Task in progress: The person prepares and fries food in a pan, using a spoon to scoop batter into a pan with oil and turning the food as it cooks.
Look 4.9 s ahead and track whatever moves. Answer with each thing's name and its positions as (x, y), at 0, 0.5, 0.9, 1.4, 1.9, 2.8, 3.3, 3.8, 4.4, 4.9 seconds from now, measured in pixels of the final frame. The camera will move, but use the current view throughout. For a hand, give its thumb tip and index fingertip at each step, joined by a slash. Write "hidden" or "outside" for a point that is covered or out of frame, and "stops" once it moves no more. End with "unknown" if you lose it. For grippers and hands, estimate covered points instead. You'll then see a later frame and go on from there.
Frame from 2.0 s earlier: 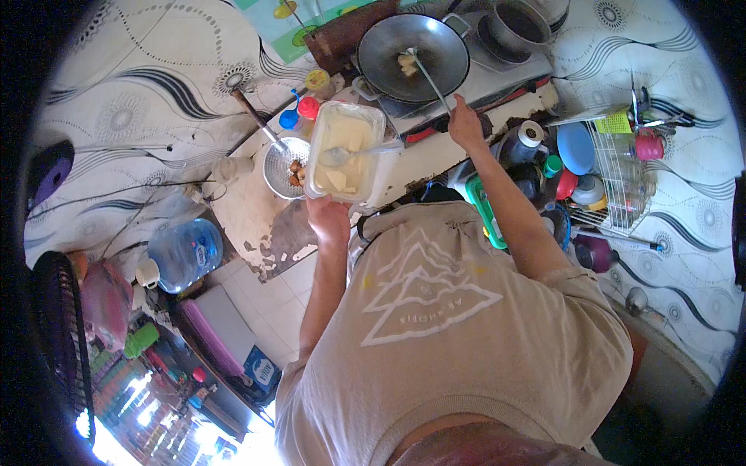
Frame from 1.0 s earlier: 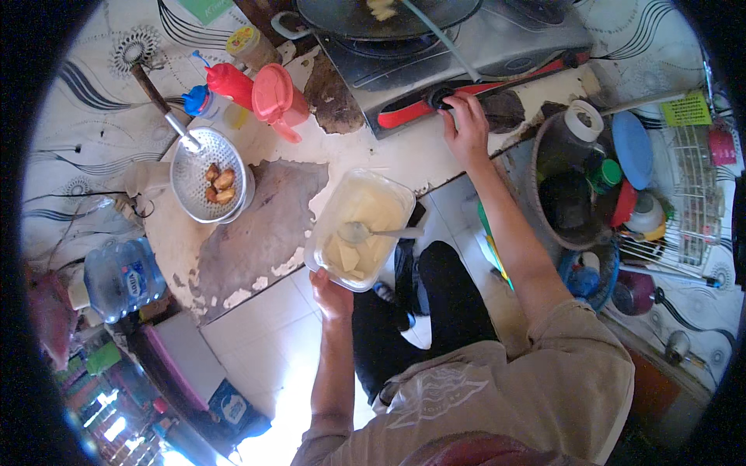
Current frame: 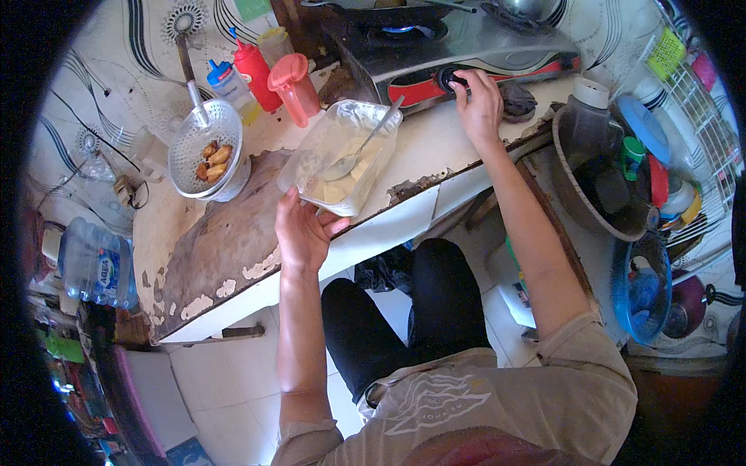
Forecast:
clear plastic batter tub with spoon: (343, 158) (340, 157) (339, 157) (337, 157) (336, 156) (336, 155) (307, 236) (113, 265) (252, 62) outside
left hand: (289, 187)/(319, 174) (289, 188)/(317, 175) (287, 189)/(314, 174) (285, 188)/(313, 173) (284, 189)/(311, 173) (285, 189)/(310, 172) (250, 299)/(273, 259) unknown
right hand: (456, 84)/(460, 74) (454, 82)/(460, 75) (453, 82)/(458, 74) (453, 81)/(459, 75) (453, 81)/(459, 74) (453, 80)/(459, 73) (476, 186)/(476, 163) (580, 328)/(569, 314) (616, 171)/(614, 158) outside

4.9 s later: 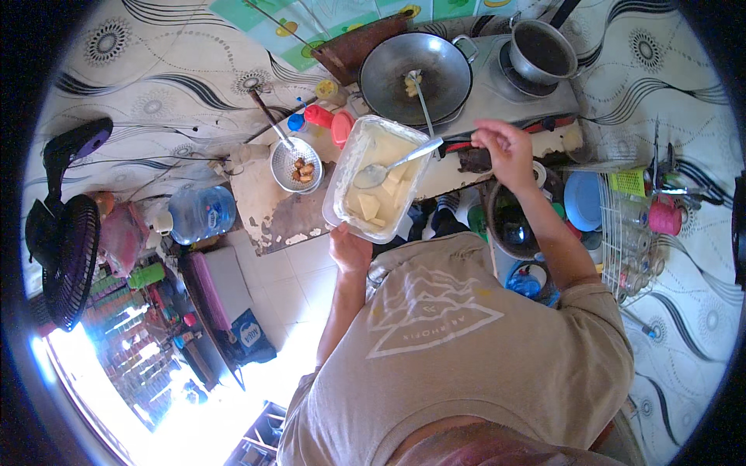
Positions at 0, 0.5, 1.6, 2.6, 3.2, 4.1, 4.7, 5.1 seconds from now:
clear plastic batter tub with spoon: (378, 178) (393, 160) (388, 179) (416, 152) (417, 153) (372, 165) (373, 165) (391, 157)
left hand: (338, 225)/(349, 196) (347, 192)/(359, 158) (345, 198)/(363, 168) (373, 183)/(380, 155) (373, 181)/(381, 153) (330, 190)/(344, 163) (332, 192)/(345, 164) (351, 188)/(359, 162)
right hand: (481, 131)/(474, 123) (410, 139)/(415, 120) (386, 172)/(376, 150) (422, 166)/(412, 160) (428, 164)/(421, 148) (365, 181)/(380, 191) (350, 195)/(357, 193) (376, 179)/(382, 179)

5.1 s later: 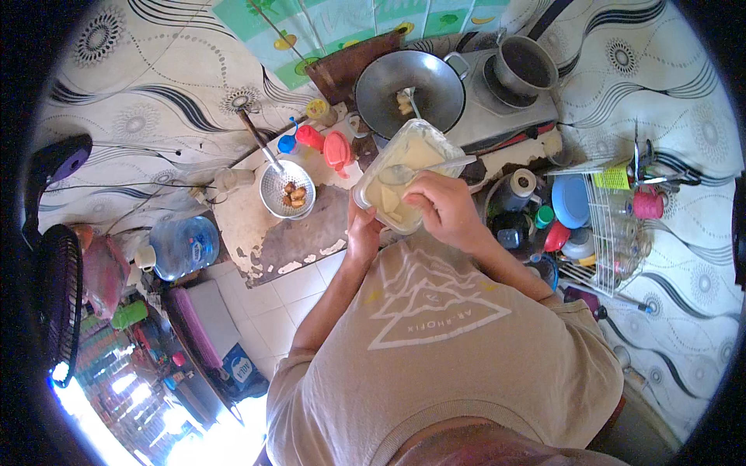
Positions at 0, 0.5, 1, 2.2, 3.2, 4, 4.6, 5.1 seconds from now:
clear plastic batter tub with spoon: (407, 175) (438, 168) (360, 161) (332, 166) (341, 166) (331, 182) (332, 184) (338, 182)
long metal spatula: (415, 108) (415, 108) (415, 108) (436, 99) (446, 87) (422, 104) (442, 86) (422, 104)
battered fritter piece: (404, 110) (404, 110) (404, 110) (404, 110) (404, 110) (381, 107) (411, 108) (384, 111)
battered fritter piece: (402, 100) (402, 100) (402, 100) (402, 100) (402, 100) (383, 96) (406, 98) (383, 102)
left hand: (371, 208)/(370, 180) (413, 207)/(404, 179) (337, 207)/(332, 181) (310, 210)/(307, 184) (325, 216)/(318, 190) (314, 231)/(310, 207) (315, 232)/(312, 207) (320, 231)/(315, 205)
right hand: (406, 197)/(412, 197) (445, 172)/(453, 169) (466, 165)/(489, 171) (459, 123)/(462, 127) (468, 88)/(471, 89) (461, 107)/(461, 106) (472, 105)/(473, 107) (455, 93)/(455, 93)

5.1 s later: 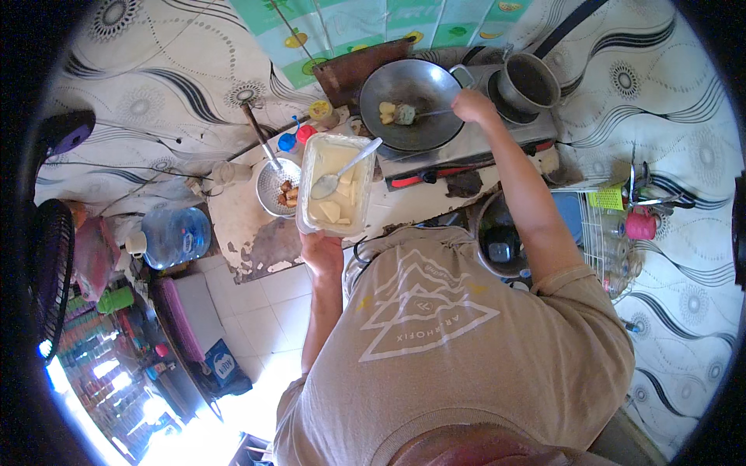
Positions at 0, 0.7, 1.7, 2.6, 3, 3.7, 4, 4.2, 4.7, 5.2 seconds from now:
battered fritter piece: (387, 118) (380, 119) (409, 109) (400, 118) (403, 119) (402, 117) (411, 117) (416, 117) (413, 120) (408, 120)
battered fritter piece: (387, 108) (378, 107) hidden (394, 108) (401, 107) (398, 106) (404, 108) stops
right hand: (458, 106)/(459, 106) (464, 119)/(460, 118) (458, 138)/(459, 137) (456, 139)/(458, 137) (469, 141)/(472, 141) (450, 149)/(452, 148) (460, 147)/(461, 145) (464, 147)/(466, 147) (464, 143)/(464, 141) (467, 140)/(467, 139)

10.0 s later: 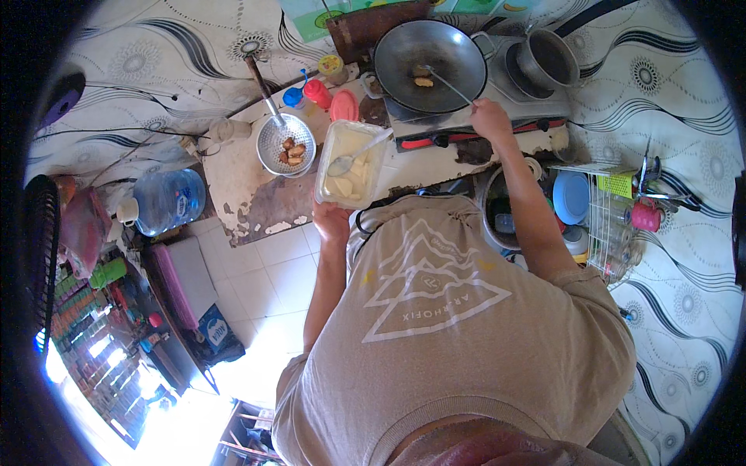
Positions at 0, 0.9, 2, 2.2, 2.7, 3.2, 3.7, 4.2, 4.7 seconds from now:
battered fritter piece: (423, 83) (422, 85) (421, 80) (423, 82) (417, 88) (428, 74) (424, 79) (422, 78) (445, 63)
battered fritter piece: (420, 72) (420, 73) hidden hidden hidden hidden (422, 68) (416, 67) (433, 57)

